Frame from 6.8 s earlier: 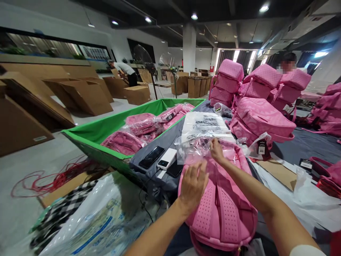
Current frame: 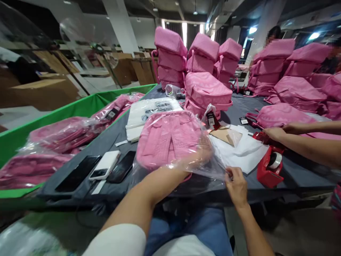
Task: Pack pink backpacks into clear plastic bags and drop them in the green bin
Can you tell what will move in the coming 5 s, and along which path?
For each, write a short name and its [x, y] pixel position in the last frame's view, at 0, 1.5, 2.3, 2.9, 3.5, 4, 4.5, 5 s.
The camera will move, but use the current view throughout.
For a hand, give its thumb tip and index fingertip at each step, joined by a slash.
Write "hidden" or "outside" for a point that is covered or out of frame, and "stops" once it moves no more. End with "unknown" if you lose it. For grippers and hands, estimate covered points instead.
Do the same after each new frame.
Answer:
pink backpack: [172, 140] [165, 138] [162, 139] stops
clear plastic bag: [177, 149] [168, 152] [167, 154] [167, 159] [173, 157] [173, 156] [168, 153] [169, 149]
left hand: [219, 162]/[219, 157] [119, 210]/[111, 227] [109, 202]/[105, 210] [109, 207]/[101, 218] [120, 189]/[123, 197] [108, 191]/[112, 183] [100, 199]/[112, 197] [134, 176]/[130, 169]
right hand: [225, 174]/[222, 170] [163, 172]/[160, 163] [158, 176]/[158, 165] [226, 186]/[227, 183] [216, 176]/[222, 184] [222, 175]/[226, 168] [224, 172]/[224, 175] [216, 157]/[216, 162]

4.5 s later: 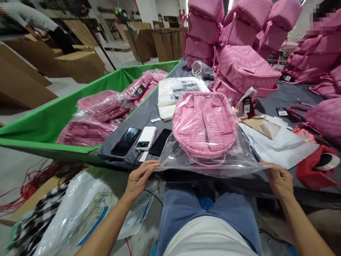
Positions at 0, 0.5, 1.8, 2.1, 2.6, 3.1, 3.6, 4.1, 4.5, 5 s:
clear plastic bag: [206, 137] [207, 132] [205, 129] [201, 127] [202, 128] [206, 128] [202, 128] stops
left hand: [154, 167]/[160, 167] [180, 153]/[174, 145] [199, 147]/[195, 155] [198, 150]/[196, 155] [198, 151]/[196, 154] [200, 148]/[196, 155] [200, 147]/[197, 154] [188, 149]/[188, 149] [183, 145]/[184, 146] unknown
right hand: [271, 165]/[264, 168] [260, 148]/[255, 153] [307, 162]/[308, 166] [339, 177]/[332, 184] [332, 179]/[337, 185] [260, 151]/[261, 159] [220, 145]/[222, 139] [215, 157]/[220, 151] [273, 153]/[278, 159] [329, 170]/[330, 179]

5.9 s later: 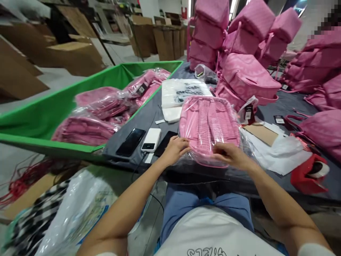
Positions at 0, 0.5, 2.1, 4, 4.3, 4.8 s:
pink backpack: [209, 129] [209, 129] [6, 56] [37, 100] stops
clear plastic bag: [210, 133] [211, 132] [11, 64] [33, 98] stops
pink backpack: [249, 75] [249, 75] [249, 75] [214, 166] [211, 162] [210, 160]
left hand: [191, 147]/[191, 148] [191, 147]/[190, 149] [62, 111]/[86, 119] [190, 158]/[184, 145] [192, 112]/[186, 111] [177, 108]/[177, 114]
right hand: [209, 159]/[217, 158] [200, 144]/[205, 141] [123, 109]/[113, 86] [256, 165]/[257, 170] [232, 139]/[228, 140] [181, 117]/[183, 118]

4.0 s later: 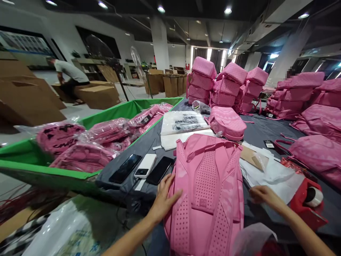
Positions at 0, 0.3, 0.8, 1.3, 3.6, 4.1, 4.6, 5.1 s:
pink backpack: [207, 193] [205, 189] [202, 186] [202, 184] [204, 190] [206, 195] [201, 188] [203, 190]
left hand: [179, 182]/[174, 169] [184, 138]/[179, 138] [171, 135]/[171, 140] [165, 135]/[165, 141] unknown
right hand: [245, 189]/[249, 196] [218, 162]/[215, 163] [174, 143]/[175, 144] [173, 147]/[173, 149] [232, 144]/[237, 147] [230, 153]/[233, 152] [240, 152]/[244, 152] [229, 134]/[235, 135]

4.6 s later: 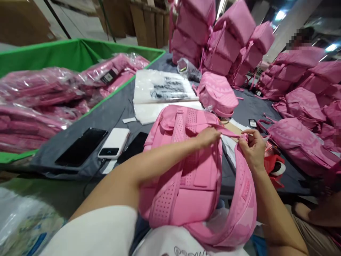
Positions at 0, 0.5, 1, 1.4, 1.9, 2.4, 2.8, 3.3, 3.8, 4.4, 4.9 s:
pink backpack: [186, 167] [189, 171] [183, 167] [185, 168] [189, 146] [187, 160] [189, 156] [184, 152] [185, 169] [184, 153] [185, 151]
right hand: [237, 137]/[241, 137] [231, 116]/[237, 116] [219, 103]/[222, 109] [197, 115]/[203, 110] [197, 120]/[202, 114] [199, 138]/[201, 132] [197, 130]/[200, 128] [200, 126]/[201, 123] [207, 127]/[206, 120] [186, 150]/[187, 139] [190, 145]/[189, 135]

